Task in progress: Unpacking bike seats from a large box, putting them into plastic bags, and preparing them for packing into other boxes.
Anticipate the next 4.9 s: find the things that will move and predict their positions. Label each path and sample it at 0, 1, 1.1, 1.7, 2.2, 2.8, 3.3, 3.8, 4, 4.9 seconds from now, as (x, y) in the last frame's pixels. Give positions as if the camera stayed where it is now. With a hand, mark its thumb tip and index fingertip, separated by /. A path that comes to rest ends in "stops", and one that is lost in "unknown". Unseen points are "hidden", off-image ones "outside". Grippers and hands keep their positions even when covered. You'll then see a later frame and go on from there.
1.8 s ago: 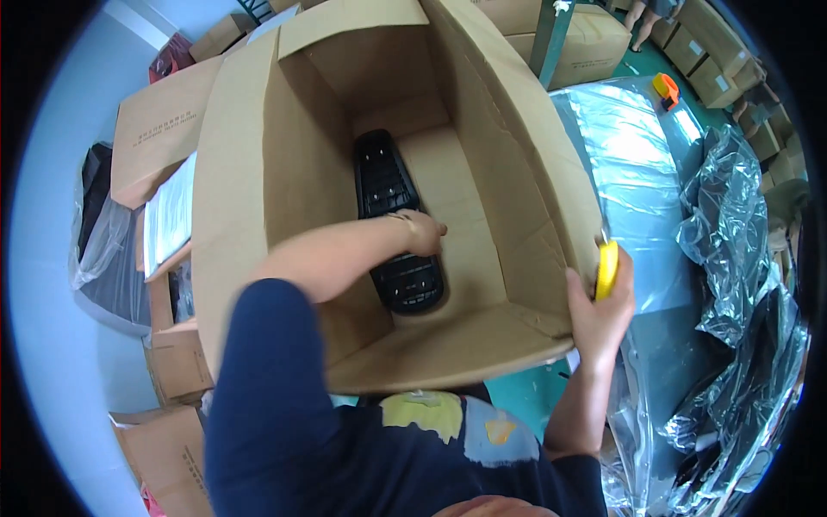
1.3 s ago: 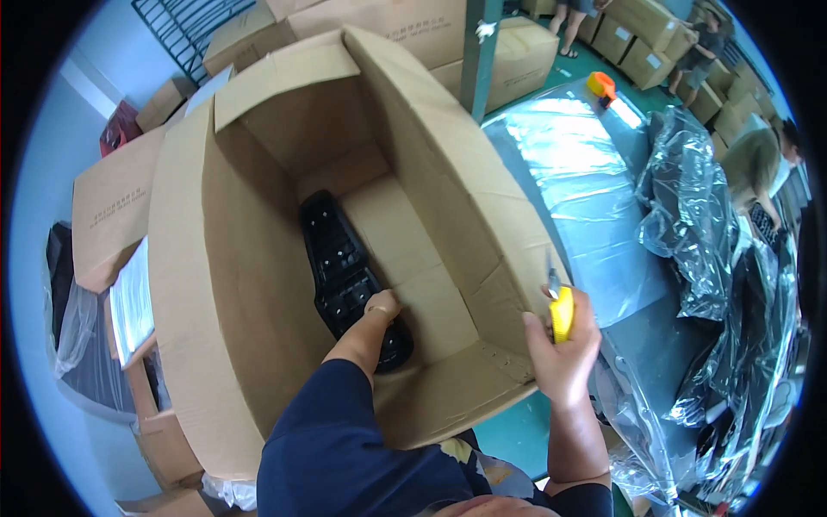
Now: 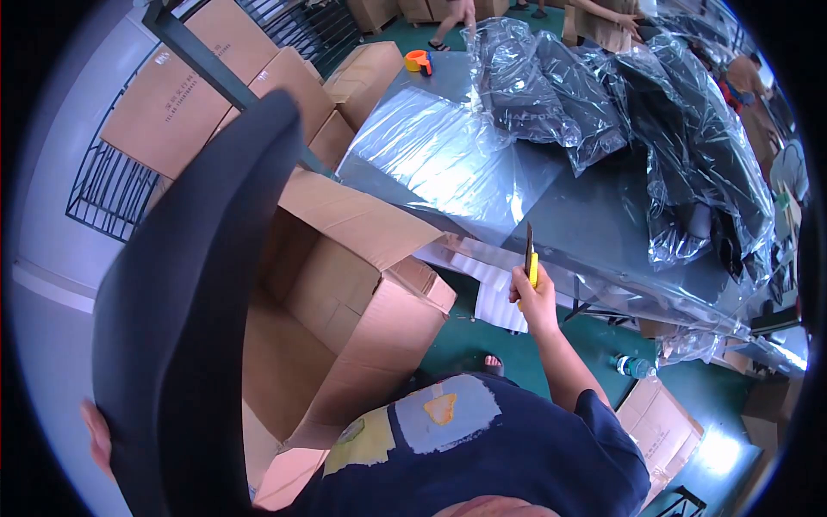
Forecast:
black bike seat: (181, 310) (461, 174) stops
large cardboard box with loose flaps: (329, 304) (329, 304) (329, 304) (236, 356) (248, 476) (272, 469) (277, 468) outside (348, 512) (388, 461)
yellow utility knife: (531, 265) (561, 297) (551, 282) (493, 374) (380, 485) (440, 485) (476, 469) (562, 497) (555, 505) (548, 506)
left hand: (107, 362)/(123, 352) (458, 287)/(465, 238) (380, 346)/(348, 284) (114, 373)/(117, 365) (142, 501)/(144, 482) outside/(235, 513) outside/(248, 512) outside outside outside
right hand: (516, 269)/(516, 276) (548, 297)/(547, 285) (539, 282)/(534, 279) (481, 377)/(481, 377) (361, 486)/(360, 478) (426, 492)/(423, 485) (463, 472)/(463, 469) (561, 492)/(553, 488) (557, 499)/(547, 499) (550, 495)/(545, 497)

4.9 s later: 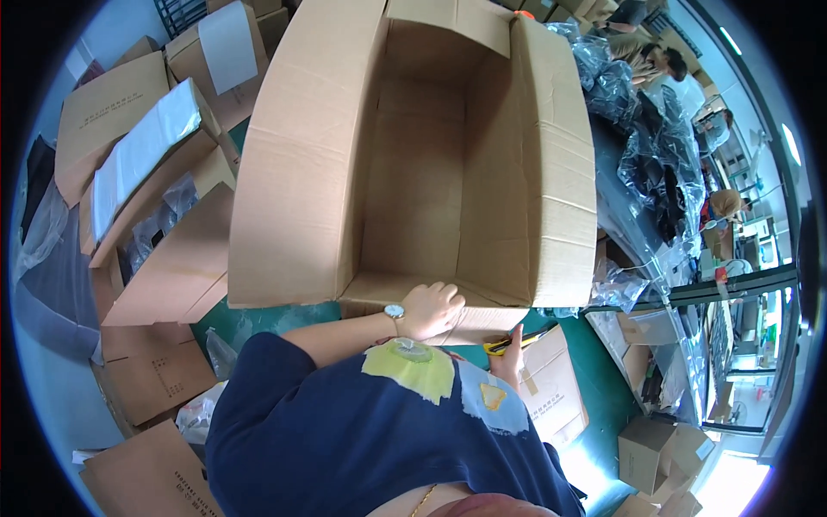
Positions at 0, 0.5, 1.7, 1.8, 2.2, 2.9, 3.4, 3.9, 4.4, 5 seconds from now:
large cardboard box with loose flaps: (420, 181) (418, 169) (383, 130) (382, 122) (382, 118) (383, 114) (352, 123) (352, 138) (316, 134) (133, 116)
yellow utility knife: (513, 344) (510, 339) (494, 333) (490, 333) (472, 332) (452, 296) (469, 310) (467, 302) (466, 293) (440, 268)
left hand: (453, 323)/(454, 307) (403, 325)/(399, 312) (284, 157)/(282, 127) (281, 136)/(280, 104) (329, 38)/(338, 5) (321, 113)/(255, 86) (228, 135)/(192, 141) (236, 153)/(210, 189) (124, 100)/(118, 153) unknown
right hand: (519, 326)/(511, 331) (513, 322)/(503, 317) (494, 319)/(489, 322) (491, 319)/(486, 322) (472, 321)/(465, 322) (443, 286)/(433, 290) (462, 313)/(457, 317) (517, 364)/(517, 364) (463, 296)/(456, 295) (438, 270)/(431, 271)

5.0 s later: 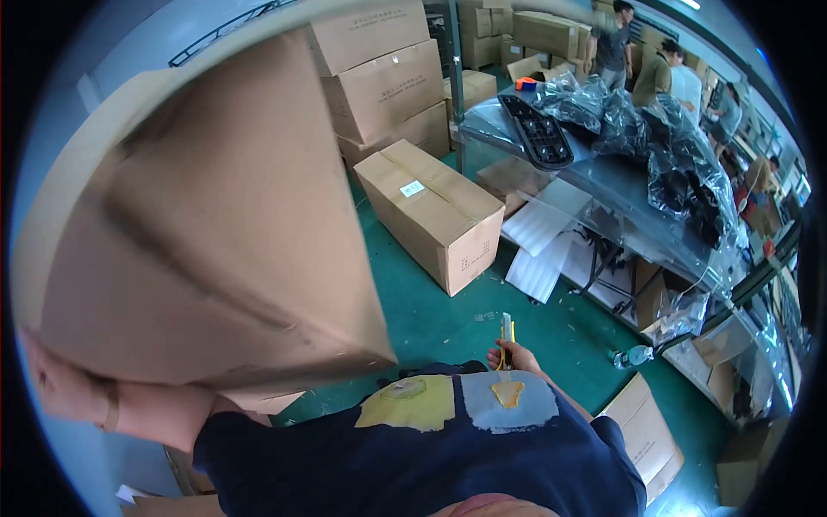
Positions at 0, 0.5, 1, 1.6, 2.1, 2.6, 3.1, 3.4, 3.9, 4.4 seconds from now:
large cardboard box with loose flaps: (213, 220) (212, 246) (199, 237) (173, 237) stops
yellow utility knife: (505, 339) (500, 327) (518, 319) (548, 311) (505, 256) (486, 259) (494, 257) (474, 273) (442, 175) (392, 150)
left hand: (34, 336)/(31, 325) (103, 241)/(96, 247) (180, 196)/(151, 197) (303, 147)/(281, 130) (412, 283)/(399, 275) (383, 274)/(378, 270) (403, 259)/(400, 257) (390, 238)/(388, 238) (373, 172)/(368, 166) (378, 168)/(374, 167)
right hand: (503, 341)/(498, 343) (495, 328)/(492, 332) (512, 316)/(512, 322) (543, 313)/(541, 315) (506, 253)/(501, 260) (485, 257)/(481, 262) (492, 256)/(489, 264) (475, 269)/(476, 278) (443, 175)/(445, 175) (396, 145)/(395, 146)

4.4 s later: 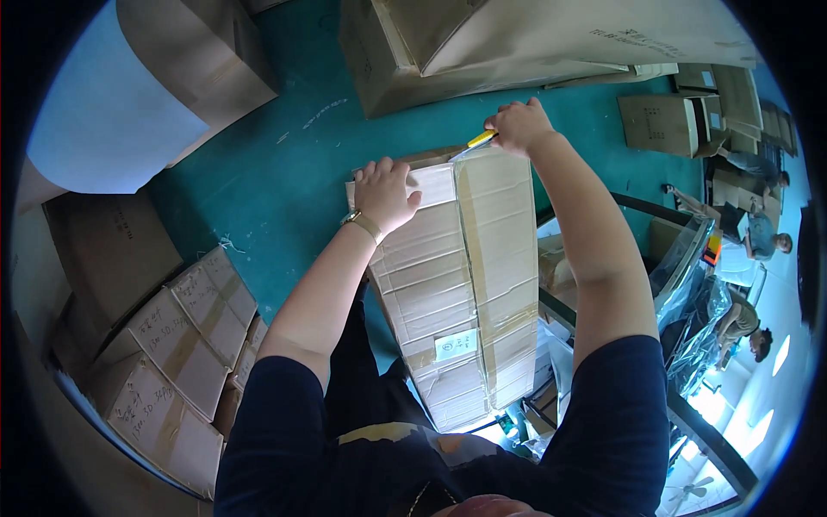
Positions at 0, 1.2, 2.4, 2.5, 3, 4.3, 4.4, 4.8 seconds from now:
yellow utility knife: (478, 140) (486, 242) (489, 418) (492, 439) (477, 402) (421, 363) (420, 362) (463, 369)
long taped cardboard box: (459, 278) (452, 280) (440, 292) (429, 282) (442, 285) (451, 279) stops
small white paper label: (456, 345) (456, 345) (456, 345) (456, 345) (468, 338) (460, 361) (454, 358) (449, 276)
left hand: (413, 196)/(404, 173) (426, 181)/(397, 185) (352, 123)/(345, 124) (342, 124)/(323, 116) (443, 331)/(439, 313) (441, 345)/(441, 340) (434, 342)/(436, 336) (426, 243)/(423, 227)
right hand: (498, 143)/(493, 131) (488, 254)/(496, 240) (495, 432)/(495, 426) (492, 443)/(493, 442) (472, 412)/(478, 402) (418, 377)/(430, 364) (417, 376)/(431, 364) (460, 380)/(471, 368)

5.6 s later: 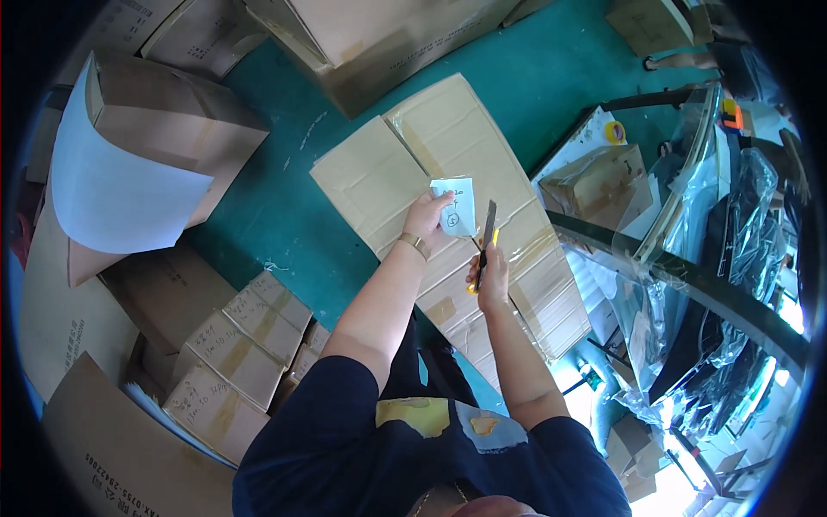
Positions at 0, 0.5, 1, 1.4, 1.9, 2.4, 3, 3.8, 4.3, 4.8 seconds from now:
yellow utility knife: (486, 246) (408, 241) (440, 323) (514, 416) (524, 443) (611, 441) (688, 471) (694, 460) stops
small white paper label: (454, 207) (418, 156) (443, 240) (506, 424) (600, 461) (641, 430) (659, 427) (671, 452) (659, 446) hidden
left hand: (448, 191)/(449, 191) (418, 159)/(422, 160) (379, 182)/(391, 173) (462, 363)/(466, 356) (591, 394)/(576, 399) (618, 382)/(619, 377) (641, 385)/(645, 377) (657, 416)/(659, 412) (647, 427)/(645, 423) (620, 412)/(615, 409)
right hand: (494, 243)/(479, 242) (422, 224)/(410, 230) (446, 334)/(442, 335) (507, 423)/(510, 417) (523, 450)/(523, 443) (609, 449)/(607, 444) (687, 472)/(687, 473) (673, 456)/(676, 457) (642, 423)/(645, 423) (636, 391)/(634, 387)

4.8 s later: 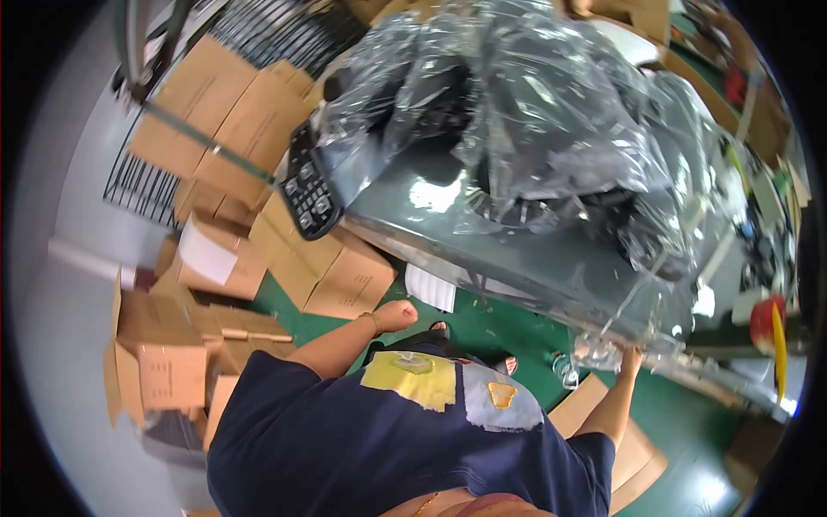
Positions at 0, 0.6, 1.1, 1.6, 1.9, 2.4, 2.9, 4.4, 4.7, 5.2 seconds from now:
black bike seat: (308, 187) (308, 187) (312, 180) (235, 202) (237, 203) (299, 231) (318, 243) (348, 236) (314, 232) (308, 239)
left hand: (420, 318)/(418, 318) (344, 255)/(353, 263) (308, 197)/(316, 199) (250, 223)/(260, 217) (253, 237)/(264, 232) (261, 259)/(270, 233) (272, 238)/(281, 232) (257, 266)/(274, 262) (260, 266)/(274, 262) (270, 269)/(280, 266)
right hand: (632, 351)/(630, 348) (610, 390)/(616, 384) (454, 306)/(459, 302) (337, 230)/(340, 227) (317, 196)/(323, 195) (410, 179)/(398, 171) (477, 272)/(468, 256) (407, 225)/(403, 233) (364, 243)/(375, 253) (364, 183)/(371, 189)

